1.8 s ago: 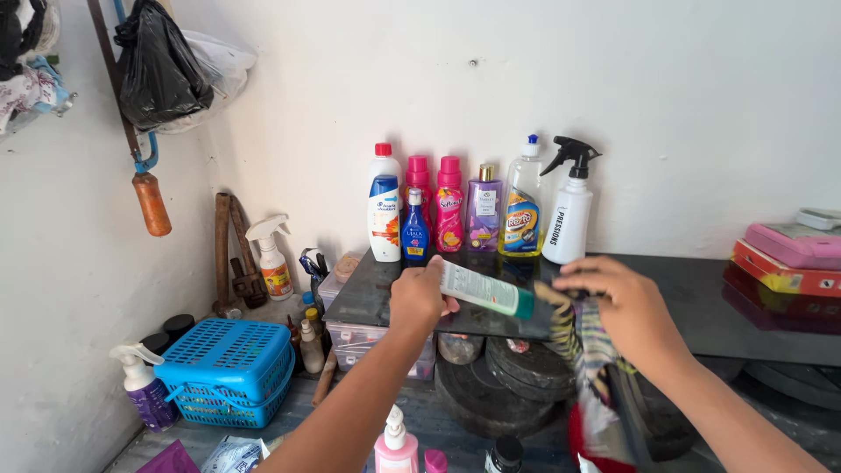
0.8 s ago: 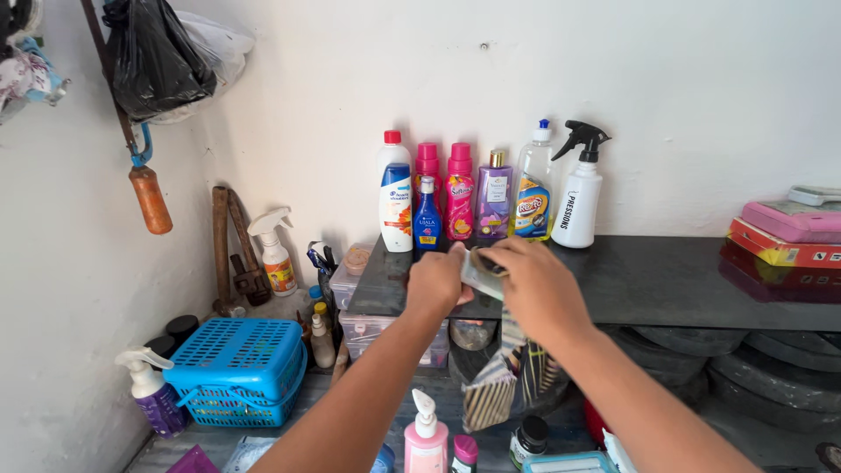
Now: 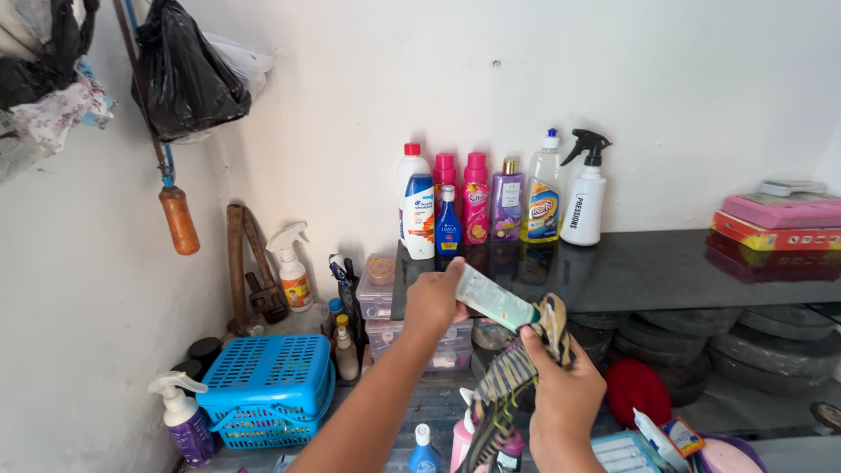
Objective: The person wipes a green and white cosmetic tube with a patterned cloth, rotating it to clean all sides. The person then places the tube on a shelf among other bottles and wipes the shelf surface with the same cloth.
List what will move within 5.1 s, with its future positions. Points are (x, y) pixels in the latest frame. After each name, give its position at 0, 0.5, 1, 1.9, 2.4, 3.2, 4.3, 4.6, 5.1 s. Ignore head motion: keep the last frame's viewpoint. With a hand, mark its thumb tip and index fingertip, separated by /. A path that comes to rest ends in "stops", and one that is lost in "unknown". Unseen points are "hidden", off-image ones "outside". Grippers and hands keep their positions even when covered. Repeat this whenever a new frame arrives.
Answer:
green and white cosmetic tube: (497, 301) (527, 323) (580, 334) (575, 295) (584, 317) (523, 297) (516, 303) (510, 301) (552, 298)
patterned striped cloth: (519, 372) (568, 411) (608, 398) (671, 357) (631, 349) (541, 377) (534, 386) (542, 396) (590, 421)
left hand: (459, 260)/(462, 302) (499, 266)/(535, 286) (556, 271)/(597, 293) (579, 298)/(568, 289) (547, 269)/(577, 302) (457, 252)/(509, 295) (467, 240)/(489, 292) (455, 250)/(493, 290) (499, 274)/(523, 294)
right hand: (528, 334)/(537, 325) (572, 378)/(588, 366) (581, 375)/(598, 349) (688, 289)/(658, 284) (628, 291)/(606, 273) (563, 348)/(524, 311) (521, 321)/(498, 301) (521, 304)/(506, 282) (567, 340)/(532, 305)

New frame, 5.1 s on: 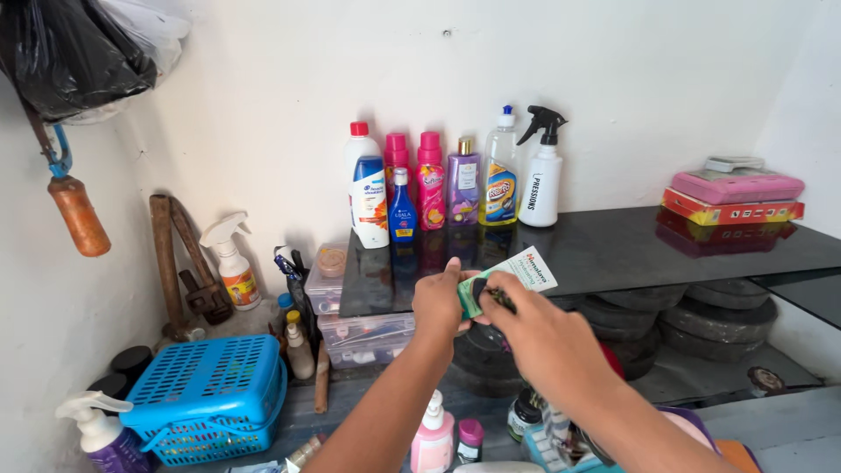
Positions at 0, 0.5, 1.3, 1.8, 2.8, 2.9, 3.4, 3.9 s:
green and white cosmetic tube: (509, 281) (534, 313) (590, 302) (567, 285) (524, 264) (522, 272) (490, 274) (458, 269)
patterned striped cloth: (549, 407) (601, 390) (693, 396) (705, 391) (579, 385) (578, 381) (497, 415) (501, 362)
left hand: (454, 259)/(480, 278) (487, 261)/(515, 297) (525, 256)/(564, 291) (524, 270)/(536, 289) (501, 265)/(499, 272) (497, 275)/(496, 279) (435, 276)/(448, 279) (413, 263)/(427, 266)
right hand: (524, 324)/(488, 290) (569, 317)/(546, 290) (649, 299)/(621, 270) (651, 320)/(620, 274) (563, 309)/(543, 262) (556, 309)/(536, 261) (480, 334)/(456, 275) (504, 295)/(468, 247)

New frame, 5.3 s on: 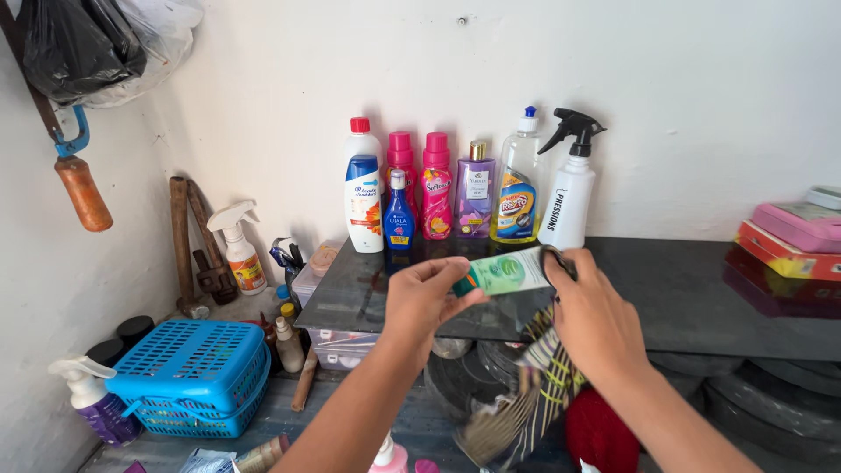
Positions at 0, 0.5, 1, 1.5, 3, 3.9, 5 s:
green and white cosmetic tube: (509, 273) (506, 262) (466, 265) (477, 301) (439, 302) (500, 291) (460, 350)
patterned striped cloth: (532, 381) (583, 393) (552, 445) (411, 434) (478, 334) (536, 299) (456, 313)
left hand: (463, 264)/(469, 267) (454, 259)/(461, 261) (420, 252)/(427, 258) (419, 274)/(426, 274) (399, 296)/(408, 292) (479, 292)/(473, 276) (449, 331)/(434, 312)
right hand: (554, 306)/(540, 255) (593, 307)/(590, 255) (578, 347)/(544, 272) (442, 328)/(443, 267) (472, 316)/(489, 268) (520, 279)/(532, 255) (473, 341)/(460, 317)

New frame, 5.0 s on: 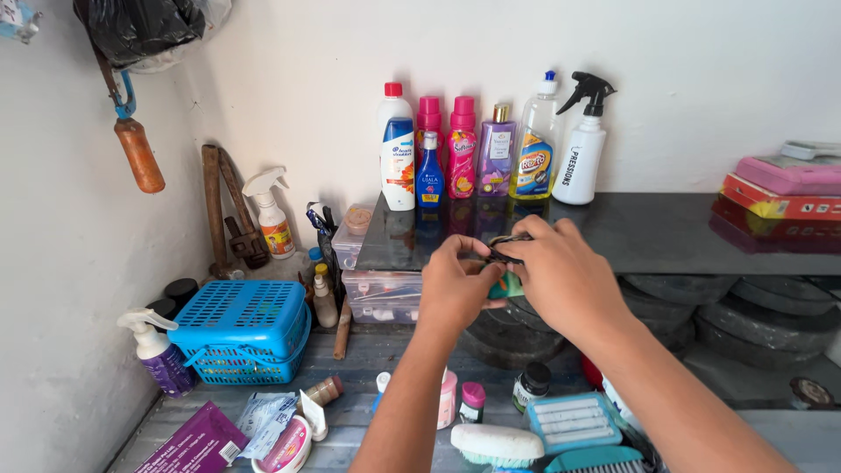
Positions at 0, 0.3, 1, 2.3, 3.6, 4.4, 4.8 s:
green and white cosmetic tube: (511, 282) (494, 251) (485, 239) (561, 281) (527, 280) (439, 325) (441, 326)
patterned striped cloth: (506, 252) (580, 267) (486, 282) (540, 314) (560, 304) (466, 329) (465, 313)
left hand: (502, 267)/(485, 254) (452, 256)/(437, 243) (453, 245)/(455, 239) (520, 273)/(518, 274) (507, 290)/(496, 277) (427, 324)/(429, 302) (419, 328)/(420, 311)
right hand: (523, 273)/(509, 256) (583, 242)/(589, 235) (501, 251)/(514, 242) (540, 314)/(542, 289) (556, 271)/(557, 252) (443, 324)/(463, 278) (459, 322)/(479, 290)

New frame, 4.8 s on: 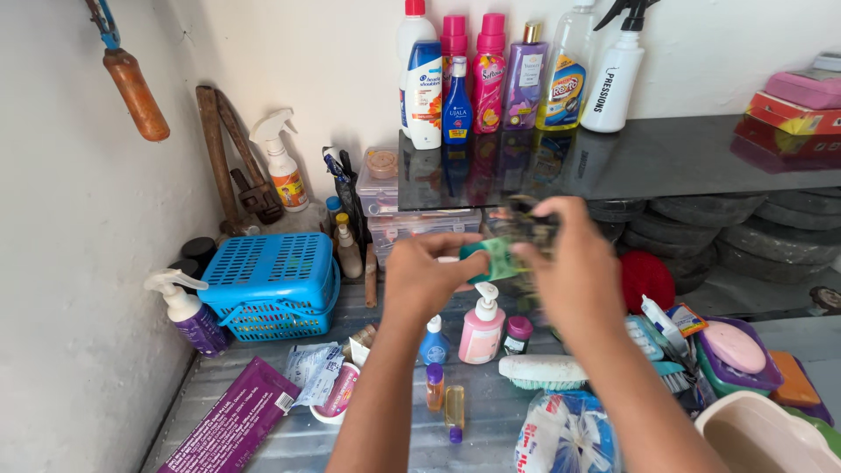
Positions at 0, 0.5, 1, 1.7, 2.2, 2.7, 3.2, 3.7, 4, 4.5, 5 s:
green and white cosmetic tube: (503, 258) (495, 236) (542, 212) (561, 201) (561, 166) (519, 160) (509, 180) (522, 206) (496, 218) (466, 238) (501, 227)
patterned striped cloth: (526, 243) (515, 247) (586, 217) (572, 199) (565, 187) (531, 194) (523, 208) (506, 240) (529, 212) (462, 217) (522, 220)
left hand: (482, 261)/(476, 245) (486, 229)/(481, 216) (511, 204)/(508, 192) (536, 196)/(526, 189) (513, 168)/(516, 173) (469, 179)/(476, 184) (459, 208)/(467, 204) (476, 226)/(477, 216) (467, 228)/(464, 215) (456, 236)/(419, 206) (469, 221)/(468, 215)
right hand: (520, 252)/(539, 218) (510, 228)/(503, 209) (566, 184)/(562, 172) (581, 187)/(561, 176) (561, 197)/(541, 164) (545, 215)/(514, 174) (550, 235)/(511, 191) (505, 254)/(482, 216) (526, 212)/(506, 179) (486, 219)/(461, 206) (523, 209)/(495, 196)

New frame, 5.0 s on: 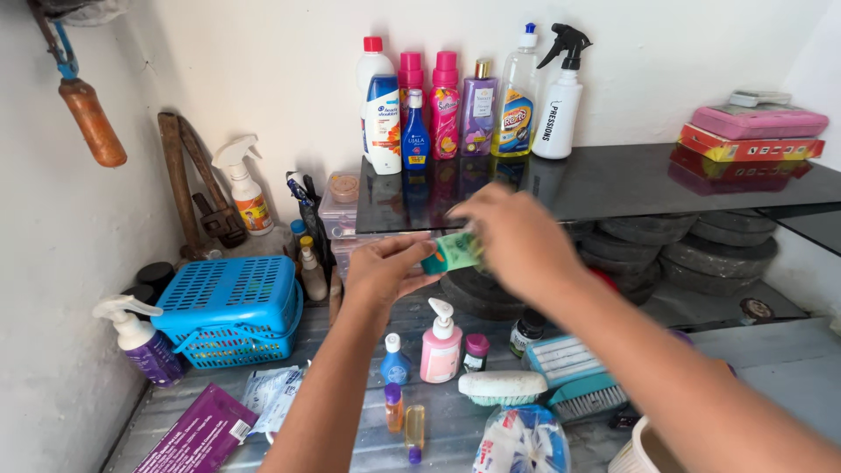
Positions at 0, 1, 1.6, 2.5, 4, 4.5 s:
green and white cosmetic tube: (461, 250) (563, 223) (580, 210) (611, 199) (560, 235) (501, 239)
patterned striped cloth: (478, 243) (620, 206) (601, 216) (648, 224) (579, 193) (506, 208)
left hand: (430, 244)/(431, 239) (532, 226)/(509, 210) (555, 216)/(544, 210) (578, 238)/(564, 217) (530, 187)/(533, 202) (468, 182)/(474, 196)
right hand: (479, 232)/(452, 220) (620, 190)/(604, 170) (614, 231)/(588, 202) (659, 171)/(634, 183) (570, 213)/(557, 189) (516, 228)/(500, 204)

